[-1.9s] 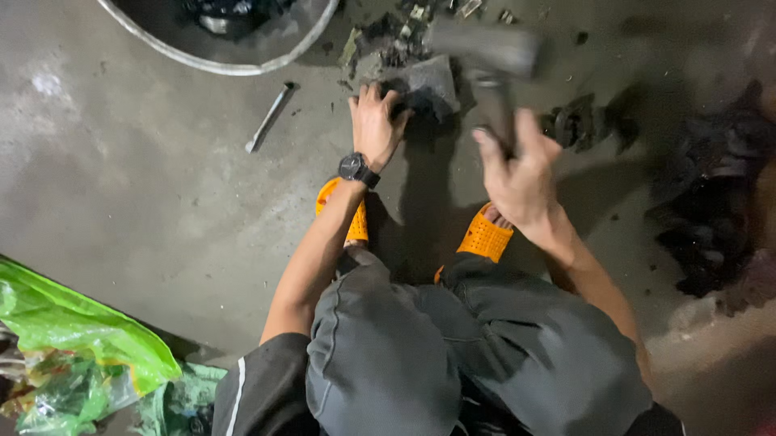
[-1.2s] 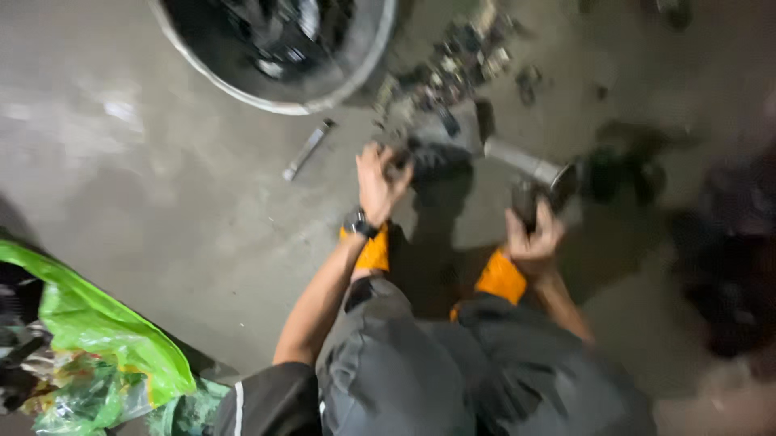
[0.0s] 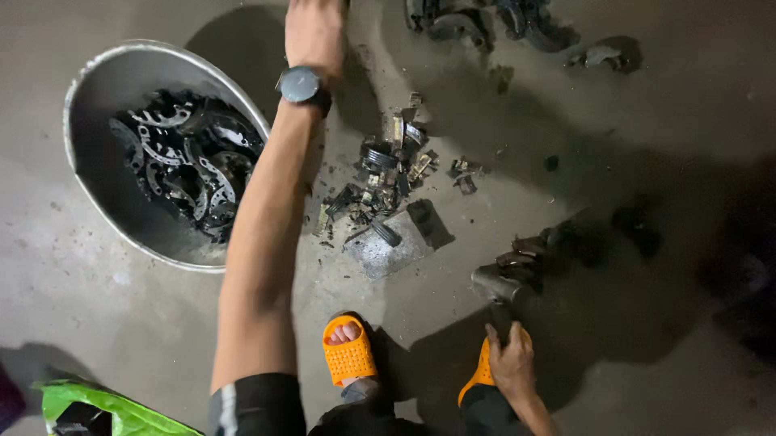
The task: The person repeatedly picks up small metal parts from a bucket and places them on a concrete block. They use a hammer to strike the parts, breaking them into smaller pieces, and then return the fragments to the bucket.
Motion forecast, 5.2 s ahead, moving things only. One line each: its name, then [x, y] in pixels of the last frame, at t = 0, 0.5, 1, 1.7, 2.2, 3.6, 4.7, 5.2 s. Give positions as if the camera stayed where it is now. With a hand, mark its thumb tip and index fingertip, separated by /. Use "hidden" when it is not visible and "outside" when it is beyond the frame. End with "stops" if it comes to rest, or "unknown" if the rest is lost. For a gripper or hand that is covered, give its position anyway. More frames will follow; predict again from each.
metal hammer: [500, 305] [417, 271] [418, 264] [431, 315] [517, 330] [491, 310] [420, 233] [425, 288]
curved dark brake shoe: hidden [347, 258] [367, 255] [379, 250] [373, 256] hidden hidden hidden
curved dark brake shoe: hidden hidden hidden hidden hidden hidden [355, 275] [384, 250]
right hand: [489, 332]/[502, 337] [430, 305]/[438, 299] [424, 298]/[441, 302] [406, 339]/[421, 329] [467, 341]/[481, 336] [485, 335]/[496, 339] [420, 268]/[429, 276] [424, 326]/[436, 319]

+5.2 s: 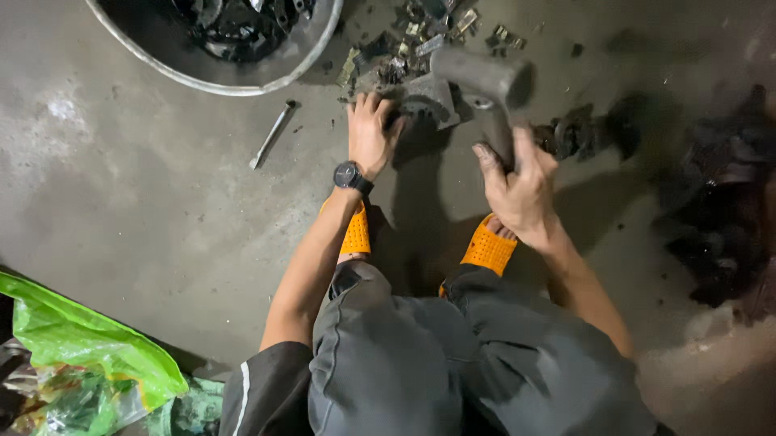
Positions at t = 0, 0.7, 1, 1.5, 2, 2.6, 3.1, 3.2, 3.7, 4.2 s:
metal hammer: [490, 107] [449, 113] [553, 130] [510, 131] [475, 131] [484, 146] [501, 182] [500, 182] [510, 185] [490, 205]
curved dark brake shoe: [415, 107] [406, 115] [415, 115] [412, 120] [412, 119] [409, 124] [321, 51] outside hidden hidden
left hand: [403, 121]/[393, 109] [408, 124]/[393, 122] [411, 130]/[394, 129] [406, 132]/[389, 131] [403, 132]/[387, 133] [400, 141]/[394, 132] [292, 56]/[298, 35] outside outside outside
right hand: [479, 150]/[492, 144] [458, 150]/[479, 149] [494, 151]/[516, 145] [478, 147]/[495, 142] [468, 151]/[483, 143] [477, 177]/[485, 187] [494, 211]/[499, 219] [492, 211]/[497, 219] [499, 214]/[503, 217] [485, 221]/[496, 232]

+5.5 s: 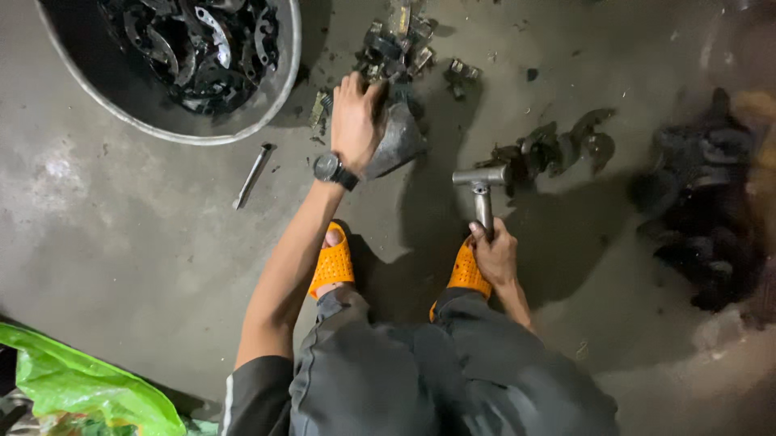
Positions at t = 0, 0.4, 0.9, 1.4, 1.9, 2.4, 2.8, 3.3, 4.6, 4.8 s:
metal hammer: [481, 197] [475, 144] [469, 102] [481, 205] [486, 206] [480, 215] [461, 201] [457, 111] [473, 156] [421, 157]
curved dark brake shoe: [386, 99] [388, 135] [388, 131] [281, 167] hidden hidden hidden hidden hidden hidden
curved dark brake shoe: hidden hidden hidden hidden hidden outside [432, 54] [363, 149] [387, 136] [380, 143]
left hand: [385, 106]/[384, 94] [383, 151]/[367, 136] [386, 146]/[372, 143] [286, 172]/[276, 173] [409, 52]/outside outside [430, 64]/[431, 50] [371, 161]/[364, 139] [397, 164]/[382, 154] [395, 162]/[384, 158]
right hand: [473, 224]/[480, 235] [456, 189]/[470, 185] [448, 153]/[466, 150] [476, 231]/[483, 240] [480, 231]/[483, 234] [473, 236]/[480, 236] [457, 226]/[462, 231] [446, 146]/[455, 161] [446, 182]/[459, 183] [424, 185]/[438, 187]

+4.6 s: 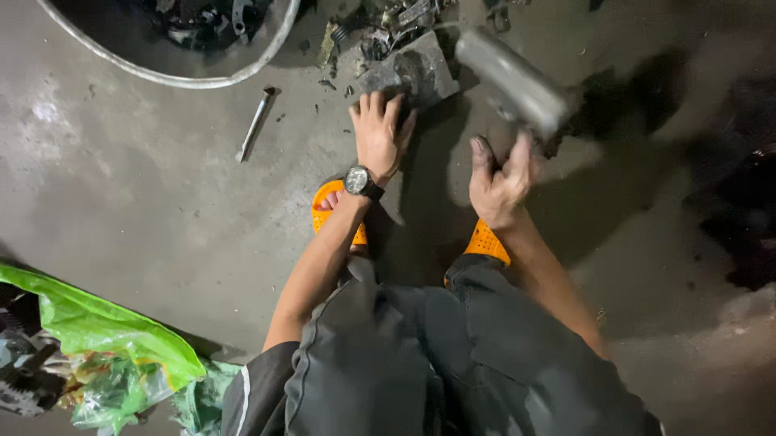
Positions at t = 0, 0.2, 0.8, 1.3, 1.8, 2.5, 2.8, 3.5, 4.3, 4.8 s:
metal hammer: [509, 107] [445, 106] [478, 80] [474, 110] [557, 62] [564, 27] [563, 22] [546, 18] outside [517, 13]
steel chisel: [255, 125] [255, 125] [255, 125] [255, 125] [255, 125] [263, 111] [234, 150] [378, 64] [398, 63] [411, 62]
left hand: [417, 114]/[400, 101] [416, 111]/[403, 106] [406, 111]/[395, 109] [401, 111]/[398, 117] [398, 104]/[385, 72] [243, 150]/[241, 130] [254, 157]/[243, 152] [383, 71]/[383, 48] [380, 81]/[387, 56] [389, 80]/[393, 60]
right hand: [474, 138]/[489, 139] [447, 140]/[463, 143] [471, 124]/[482, 124] [463, 145]/[478, 143] [553, 110]/[574, 108] [555, 70]/[583, 61] [558, 73]/[585, 57] [543, 47]/[551, 50] [489, 39]/outside [526, 43]/[535, 28]

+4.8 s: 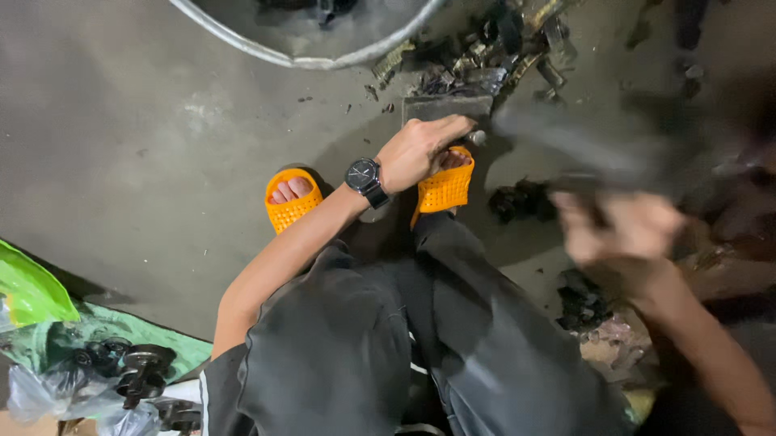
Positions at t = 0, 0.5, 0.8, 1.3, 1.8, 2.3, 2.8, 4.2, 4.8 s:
metal hammer: [582, 172] [541, 164] [653, 121] [652, 136] [581, 148] [422, 152] [476, 275] [312, 194] [464, 290]
steel chisel: [474, 138] [457, 145] [430, 101] [489, 123] [458, 117] [347, 87] [303, 70] stops
left hand: [447, 142]/[465, 136] [441, 139]/[451, 142] [437, 119]/[441, 90] [466, 136]/[489, 126] [432, 130]/[472, 114] [344, 121]/[337, 102] [434, 142]/[436, 135] unknown
right hand: [577, 198]/[589, 193] [545, 195]/[549, 151] [620, 159]/[622, 144] [625, 176]/[630, 152] [570, 186]/[590, 158] [413, 176]/[426, 145] [465, 294]/[484, 292] [312, 214]/[308, 200] [457, 298]/[456, 294]

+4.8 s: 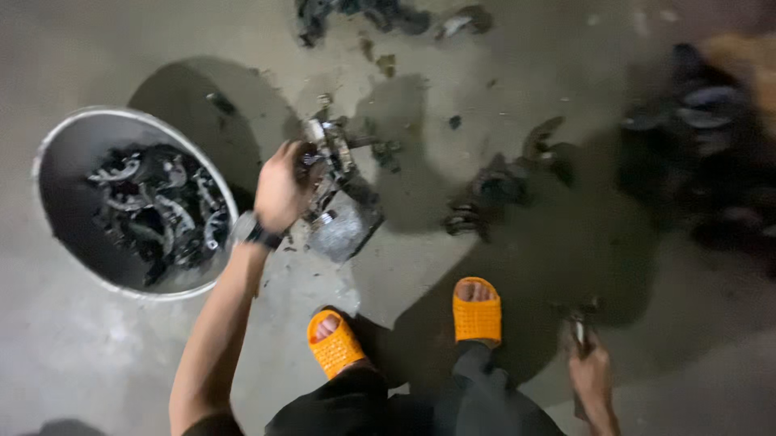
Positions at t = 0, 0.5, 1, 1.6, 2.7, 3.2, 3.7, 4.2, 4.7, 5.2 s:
metal hammer: [580, 329] [587, 331] [588, 325] [429, 247] [366, 220] [369, 230] [370, 223] [394, 249] [423, 205] [445, 252]
curved dark brake shoe: hidden [306, 26] [318, 119] [332, 227] [339, 227] [338, 233] [334, 234] [300, 303] [104, 234] hidden
left hand: [317, 168]/[309, 147] [312, 49]/[287, 4] unknown
right hand: [575, 344]/[577, 340] [576, 340]/[578, 341] [578, 333]/[579, 348] [420, 278]/[429, 254] [364, 248]/[385, 245] [370, 248]/[387, 242] [372, 254]/[390, 242] [398, 267]/[415, 272] [421, 228]/[430, 242] [447, 280]/[451, 281]

